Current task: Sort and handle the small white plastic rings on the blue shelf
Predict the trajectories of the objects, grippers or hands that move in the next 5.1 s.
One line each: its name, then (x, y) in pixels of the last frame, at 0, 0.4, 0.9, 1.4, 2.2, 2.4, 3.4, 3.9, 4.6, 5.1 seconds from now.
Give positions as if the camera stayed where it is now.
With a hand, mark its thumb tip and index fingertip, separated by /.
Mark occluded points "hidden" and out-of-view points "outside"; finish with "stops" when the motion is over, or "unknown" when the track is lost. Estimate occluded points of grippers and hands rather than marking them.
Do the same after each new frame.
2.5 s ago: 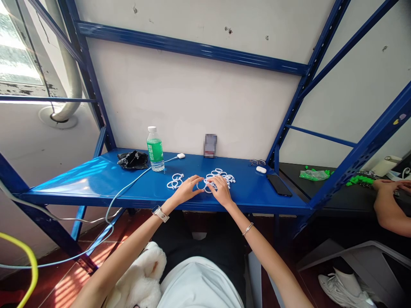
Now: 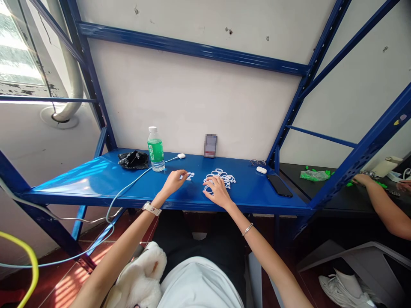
white plastic ring: (188, 176) (191, 176) (200, 187) stops
white plastic ring: (177, 183) (177, 183) (186, 183) (194, 182) hidden hidden hidden hidden hidden hidden
left hand: (191, 173)/(190, 176) (192, 172)/(192, 176) (201, 178)/(202, 181) (196, 177)/(195, 181) (204, 183)/(201, 189) (205, 184)/(202, 187) (201, 186)/(201, 188) (205, 187)/(206, 177) stops

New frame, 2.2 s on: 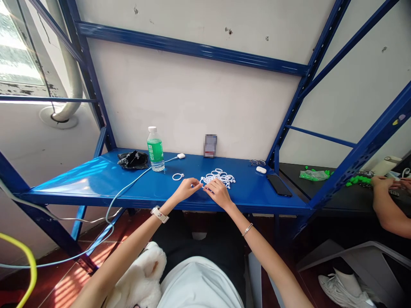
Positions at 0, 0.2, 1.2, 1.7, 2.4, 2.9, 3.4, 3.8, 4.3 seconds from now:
white plastic ring: (203, 184) (203, 184) (202, 182) (201, 183) (201, 185) (201, 184) (225, 180) hidden hidden
white plastic ring: hidden hidden hidden hidden hidden hidden (189, 183) (194, 182) (200, 182)
left hand: (204, 183)/(201, 189) (205, 183)/(202, 187) (201, 186)/(201, 188) (205, 187)/(206, 177) (205, 190)/(204, 180) (205, 189)/(205, 178) (191, 185)/(188, 185) (192, 184)/(192, 186) (200, 182)/(199, 184)
right hand: (204, 188)/(203, 189) (204, 188)/(203, 189) (207, 184)/(206, 182) (207, 185)/(205, 184) (207, 184)/(205, 186) (208, 184)/(205, 184) (224, 175)/(223, 180) (221, 176)/(222, 180) (214, 180)/(212, 176)

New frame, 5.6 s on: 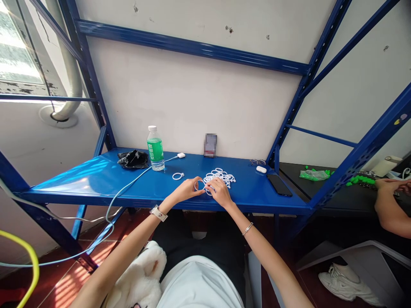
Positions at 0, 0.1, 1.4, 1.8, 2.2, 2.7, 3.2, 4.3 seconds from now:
white plastic ring: (200, 185) (200, 185) (222, 180) hidden hidden hidden hidden hidden
white plastic ring: (177, 176) (177, 176) (179, 175) (186, 178) (198, 186) stops
left hand: (206, 191)/(204, 183) (206, 192)/(204, 183) (178, 180)/(180, 179) (183, 180)/(187, 179) (201, 185)/(199, 182) (201, 183)/(200, 182) (206, 191)/(204, 184) (206, 192)/(205, 185)
right hand: (205, 186)/(204, 187) (206, 186)/(205, 187) (218, 176)/(219, 182) (220, 176)/(220, 177) (209, 185)/(206, 180) (206, 188)/(202, 186) (206, 186)/(203, 185) (207, 185)/(204, 186)

